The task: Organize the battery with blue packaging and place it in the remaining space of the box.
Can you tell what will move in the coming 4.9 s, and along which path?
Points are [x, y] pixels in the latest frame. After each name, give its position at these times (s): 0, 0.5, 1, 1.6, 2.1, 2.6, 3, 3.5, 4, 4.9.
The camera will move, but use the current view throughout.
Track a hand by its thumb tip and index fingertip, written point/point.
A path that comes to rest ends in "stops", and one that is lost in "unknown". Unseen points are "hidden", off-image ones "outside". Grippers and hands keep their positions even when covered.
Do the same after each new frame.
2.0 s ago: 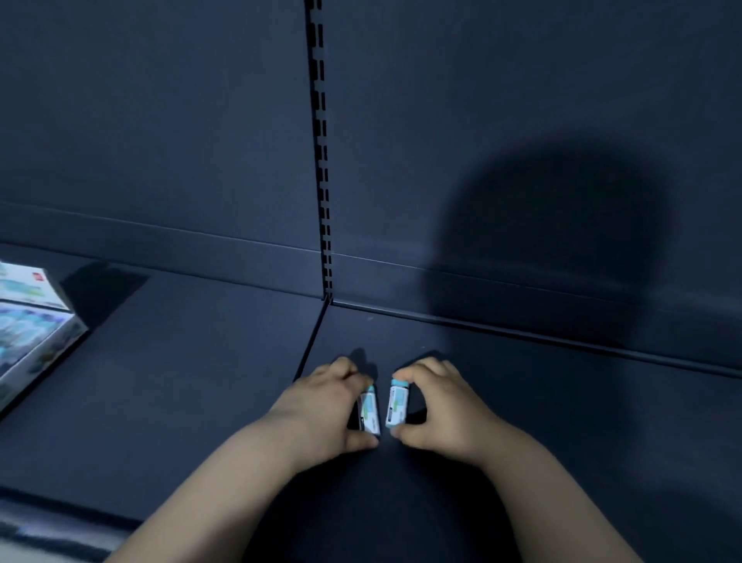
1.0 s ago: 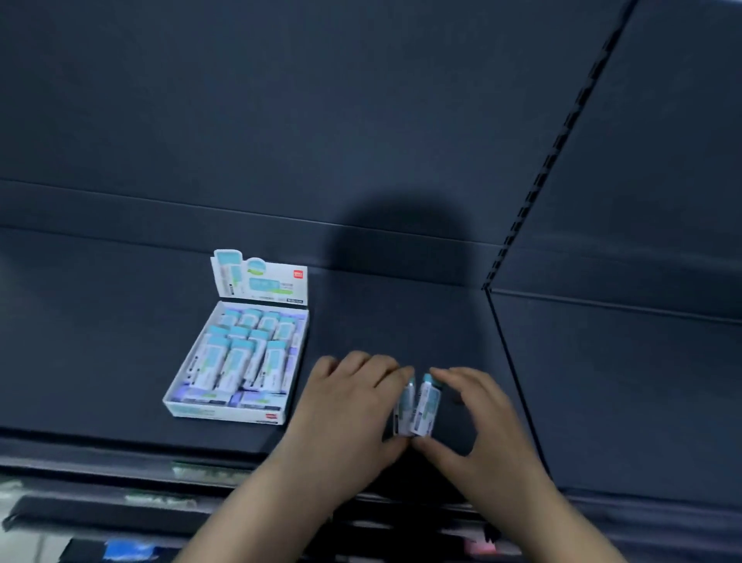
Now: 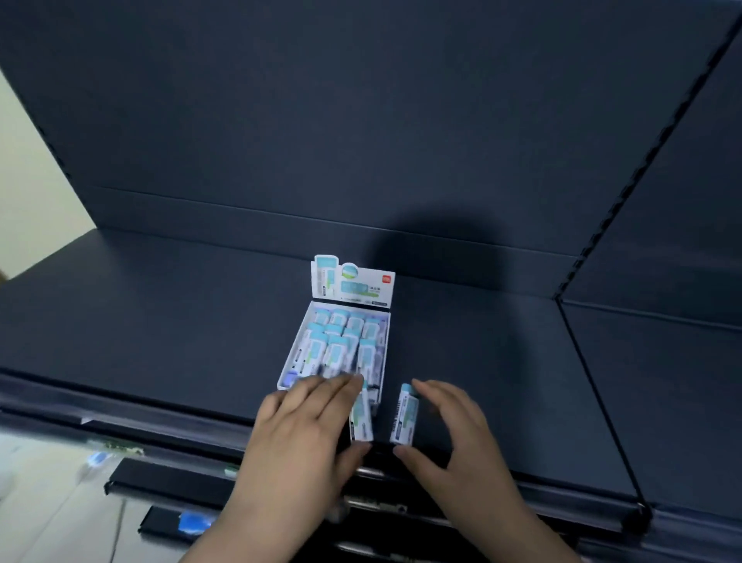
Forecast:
small blue-and-white battery pack: [361, 413] [314, 327] [345, 365] [324, 368] stops
small blue-and-white battery pack: [405, 414] [326, 296] [355, 299] [352, 304] [334, 324] [334, 324] [343, 328] [347, 326] hidden hidden
left hand: [371, 447]/[362, 384] [308, 365]/[313, 307] [341, 399]/[363, 348] [327, 337]/[333, 313] [295, 329]/[314, 305] [290, 335]/[311, 309] [284, 313]/[330, 290] [287, 309]/[335, 279] [276, 373]/[319, 366] [300, 325]/[346, 295]
right hand: [389, 451]/[402, 386] [358, 342]/[370, 293] [375, 335]/[377, 300] [377, 331]/[383, 295] [380, 364]/[383, 328] [385, 382]/[381, 345] [385, 362]/[375, 335] [382, 347]/[369, 332] [357, 321]/[324, 304] [380, 325]/[345, 306]

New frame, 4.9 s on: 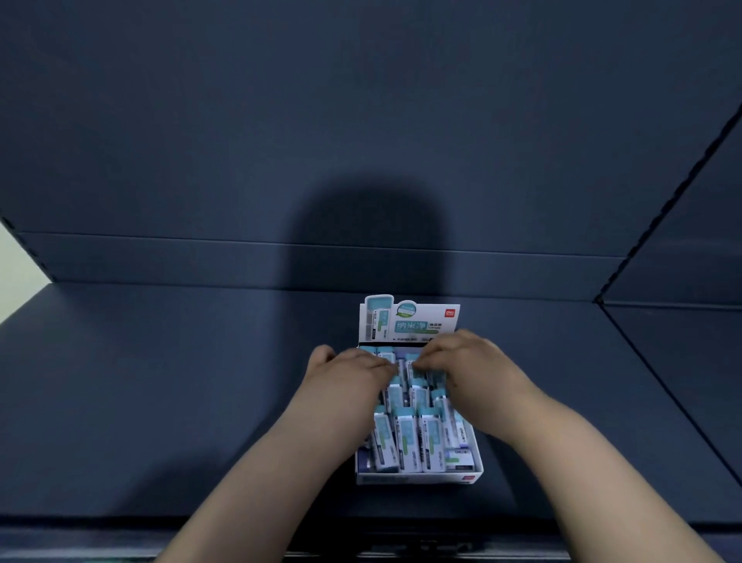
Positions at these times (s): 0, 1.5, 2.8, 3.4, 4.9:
small blue-and-white battery pack: hidden [450, 389] [445, 369] stops
left hand: [359, 385]/[405, 339] [341, 393]/[386, 344] [351, 394]/[388, 340] [327, 425]/[384, 392] [307, 439]/[358, 395]
right hand: [451, 369]/[401, 351] [452, 358]/[410, 338] [435, 391]/[432, 343] [422, 385]/[405, 365] [361, 451]/[358, 365]

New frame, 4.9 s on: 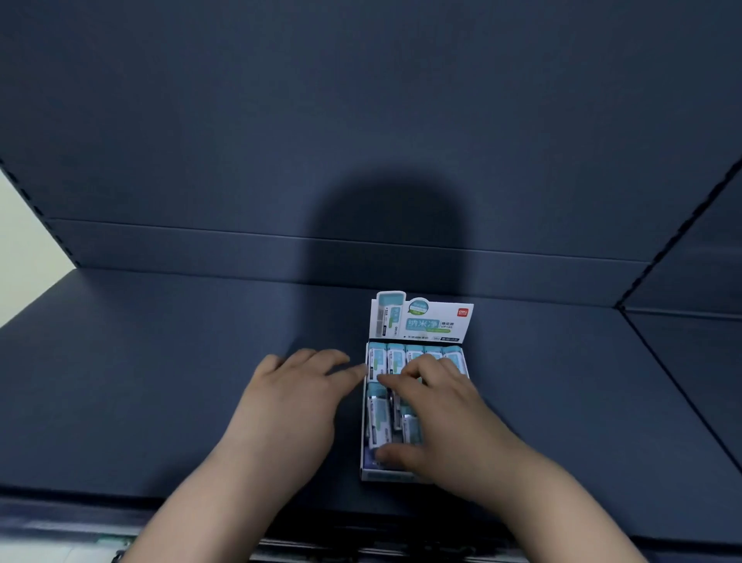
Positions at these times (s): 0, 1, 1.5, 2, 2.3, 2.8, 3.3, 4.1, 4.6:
small blue-and-white battery pack: [410, 427] [410, 427] [418, 437] [419, 437] [418, 436] [419, 446] [416, 442] [392, 408] [400, 412]
small blue-and-white battery pack: [441, 443] [441, 443] [441, 443] [441, 443] [441, 443] [441, 443] [438, 434] [442, 391] [444, 394]
left hand: [313, 432]/[366, 391] [407, 401]/[416, 343] [412, 412]/[411, 353] [411, 424]/[415, 365] [407, 416]/[409, 362] [420, 409]/[458, 378] [427, 414]/[442, 383] [372, 416]/[389, 396] [362, 473]/[392, 439]
right hand: [366, 447]/[366, 361] [423, 417]/[422, 372] [399, 466]/[399, 380] [400, 467]/[402, 382] [405, 479]/[411, 406] [438, 420]/[446, 390] [417, 434]/[441, 417] [436, 390]/[452, 391] [436, 392]/[440, 369]

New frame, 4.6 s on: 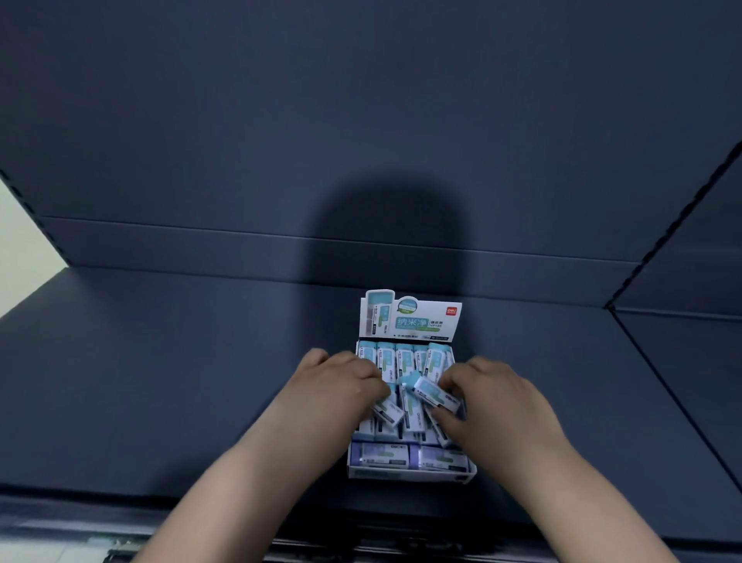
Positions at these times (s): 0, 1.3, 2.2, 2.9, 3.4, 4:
small blue-and-white battery pack: [388, 410] [387, 451] stops
small blue-and-white battery pack: [435, 361] [435, 361] [435, 361] [435, 361] [428, 364] [452, 410]
small blue-and-white battery pack: [431, 392] [437, 456] stops
left hand: [350, 471]/[380, 436] [371, 426]/[393, 416] [419, 400]/[425, 353] [420, 395]/[425, 365] [392, 391]/[444, 368] [363, 379]/[369, 365]
right hand: [423, 390]/[428, 368] [459, 440]/[431, 437] [423, 404]/[448, 404] [435, 388]/[445, 404] [416, 379]/[426, 336] [451, 433]/[436, 375]

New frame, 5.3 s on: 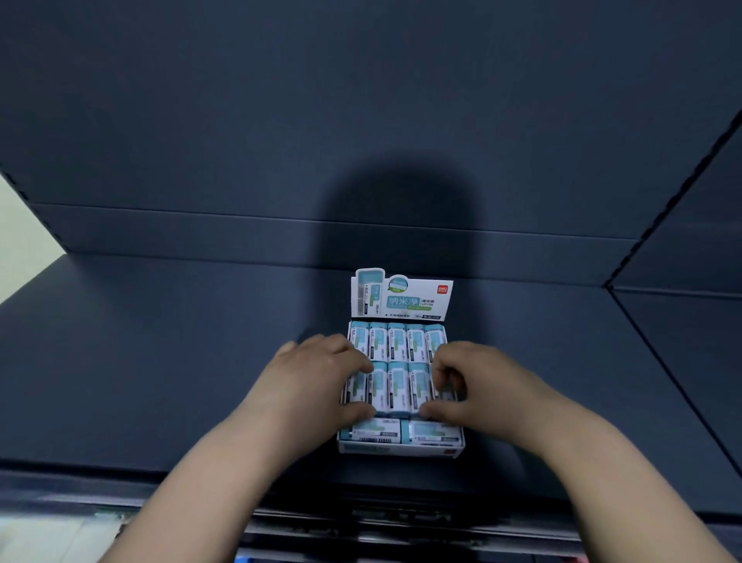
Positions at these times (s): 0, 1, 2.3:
left hand: [388, 397]/[389, 346] [389, 417]/[392, 368] [350, 349]/[356, 316]
right hand: [417, 414]/[443, 390] [423, 425]/[450, 401] [460, 358]/[432, 341]

